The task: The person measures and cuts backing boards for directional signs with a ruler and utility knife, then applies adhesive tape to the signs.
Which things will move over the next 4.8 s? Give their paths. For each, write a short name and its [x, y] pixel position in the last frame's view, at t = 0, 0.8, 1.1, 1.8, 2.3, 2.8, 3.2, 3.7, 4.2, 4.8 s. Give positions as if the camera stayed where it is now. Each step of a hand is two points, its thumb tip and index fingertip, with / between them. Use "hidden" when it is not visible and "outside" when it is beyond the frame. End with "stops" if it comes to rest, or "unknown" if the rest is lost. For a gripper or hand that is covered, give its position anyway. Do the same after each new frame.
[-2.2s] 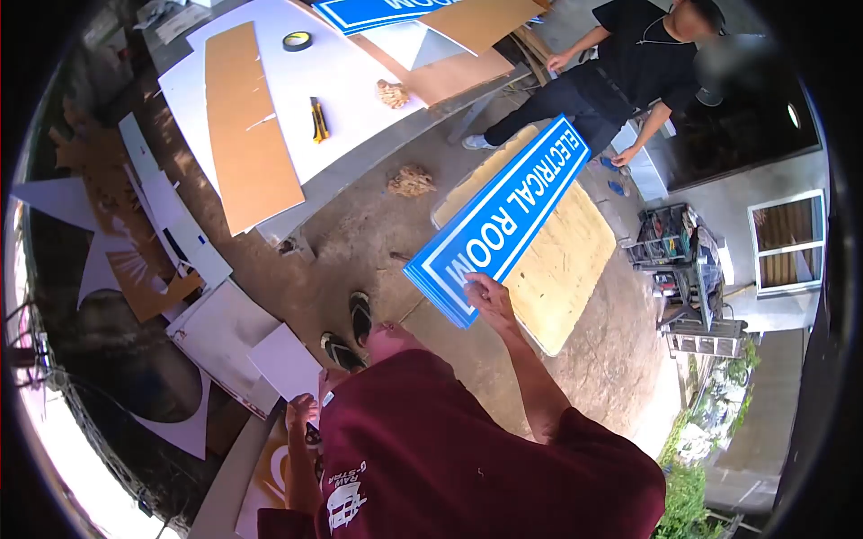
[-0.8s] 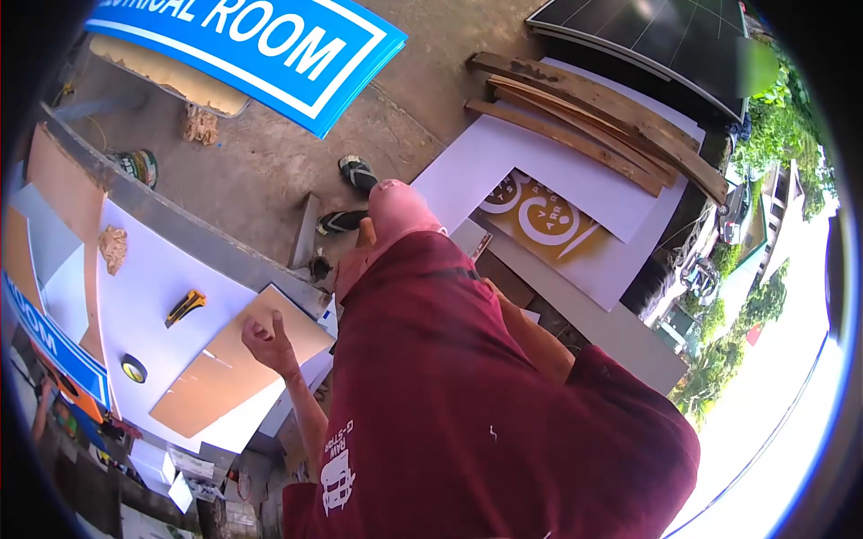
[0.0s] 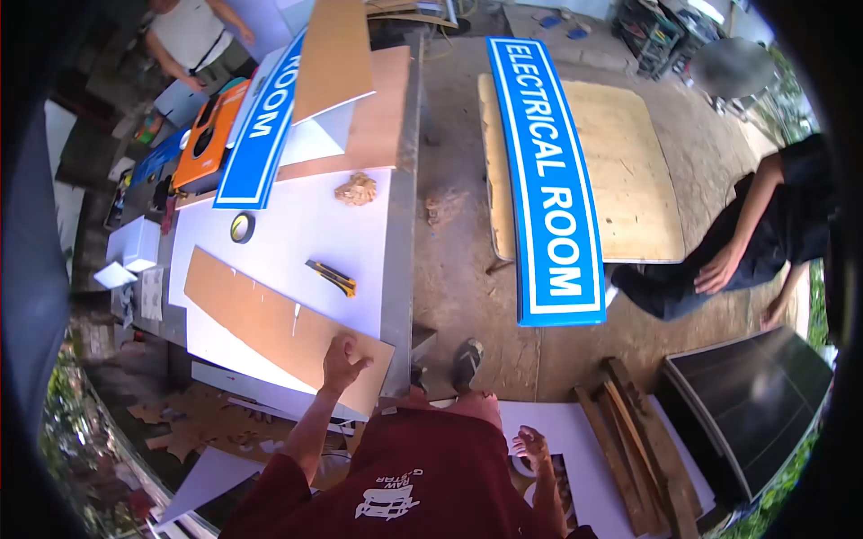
left hand: [372, 363]/[354, 344] [360, 359]/[350, 343] [355, 358]/[350, 344] [362, 358]/[355, 347] [358, 363]/[352, 350] [352, 362]/[350, 349] [342, 362]/[343, 348] [342, 363]/[343, 348] [341, 361]/[343, 346] [325, 362]/[327, 350]
right hand: [519, 434]/[519, 427] [220, 312]/[212, 269] [157, 478]/[156, 470] [194, 532]/[172, 515] [151, 504]/[136, 489] [139, 500]/[127, 486] [126, 488]/[117, 479] [127, 486]/[117, 478] [128, 484]/[116, 478] [267, 366]/[264, 355]

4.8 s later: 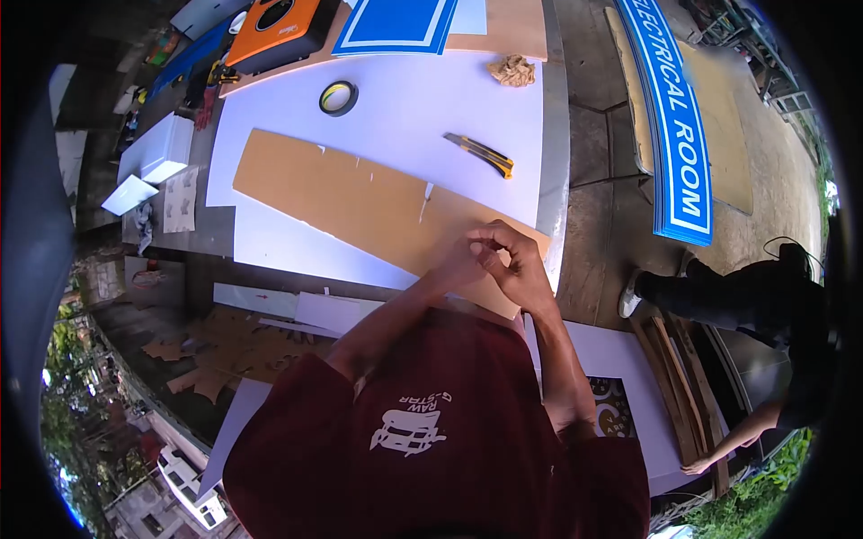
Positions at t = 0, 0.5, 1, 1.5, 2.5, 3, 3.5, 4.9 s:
small torn strip of brown paper: hidden hidden hidden hidden hidden hidden [241, 171] [253, 155]
left hand: [498, 255]/[501, 239] [353, 226]/[344, 211] [271, 209]/[253, 194] [269, 209]/[252, 196] [267, 216]/[257, 190] [266, 216]/[256, 190] [237, 203]/[242, 186] [235, 187]/[226, 170]
right hand: [477, 251]/[470, 236] [478, 257]/[481, 262] [338, 217]/[344, 219] [239, 190]/[245, 189] [237, 197]/[237, 188] [236, 190]/[238, 178] [237, 178]/[244, 178] [246, 165]/[254, 158]

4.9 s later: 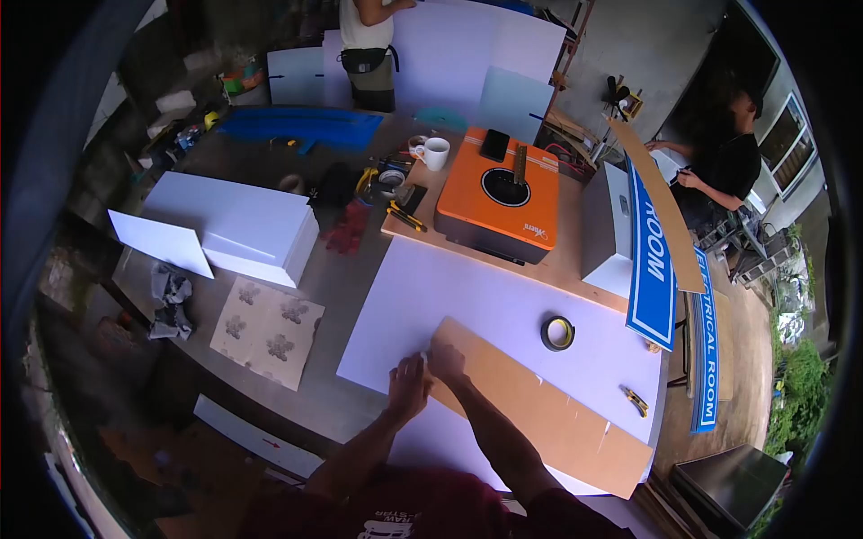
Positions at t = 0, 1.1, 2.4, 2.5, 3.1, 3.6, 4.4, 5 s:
small torn strip of brown paper: [437, 345] [450, 326] [613, 406] [636, 391] [657, 342] [661, 351] hidden hidden
left hand: [428, 385]/[421, 358] [445, 378]/[439, 336] [447, 389]/[442, 337] [447, 390]/[441, 338] [441, 391]/[425, 346] [437, 388]/[421, 345] [488, 422]/[470, 398] [485, 423]/[463, 398]
right hand: [426, 353]/[432, 347] [444, 331]/[462, 330] [625, 420]/[629, 412] [642, 404]/[646, 397] [662, 347]/[665, 339] [664, 361]/[667, 356] [508, 414]/[501, 402] [421, 388]/[405, 377]

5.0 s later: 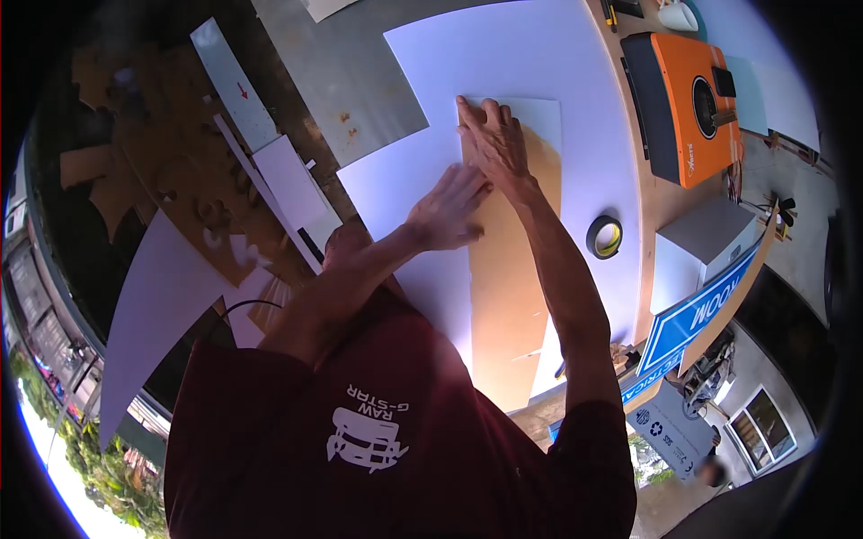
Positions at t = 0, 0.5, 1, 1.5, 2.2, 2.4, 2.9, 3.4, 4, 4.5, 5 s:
right hand: [462, 130]/[460, 101] [459, 127]/[459, 96] [457, 131]/[458, 100] [473, 126]/[466, 99] [474, 129]/[459, 104] [476, 131]/[461, 110] [461, 109]/[459, 99] [462, 114]/[457, 106] [463, 109]/[459, 101] [470, 104]/[464, 103] [470, 109]/[465, 100]

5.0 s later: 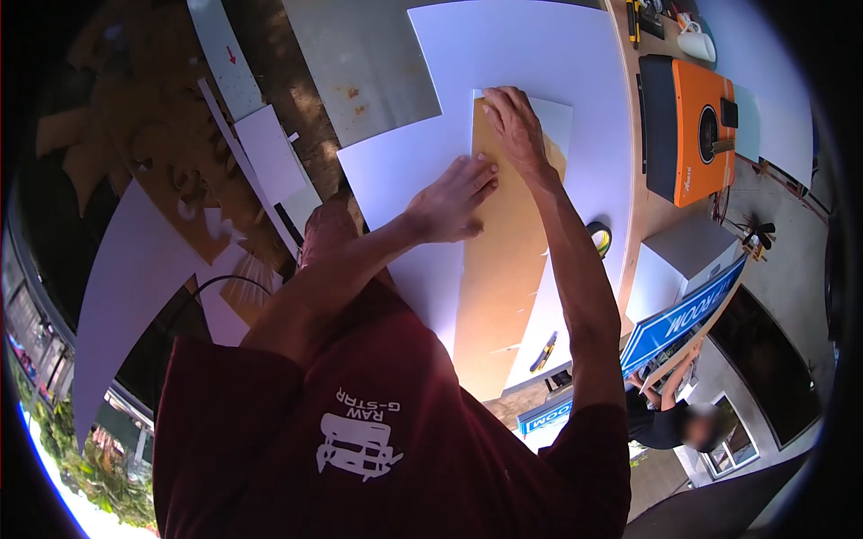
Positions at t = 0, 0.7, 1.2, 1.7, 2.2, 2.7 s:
long brown backing paper sheet: [504, 267] [504, 267] [531, 257] [534, 291] [526, 288] [522, 299]
left hand: [479, 229]/[496, 181] [463, 154]/[470, 144] [491, 99]/[506, 66] [511, 101]/[532, 83] [554, 110]/[572, 95] [550, 106]/[562, 85]
right hand: [491, 103]/[487, 94] [499, 100]/[501, 140] [489, 113]/[484, 126] [530, 190]/[517, 204] [506, 143]/[493, 155] [514, 233]/[500, 244]

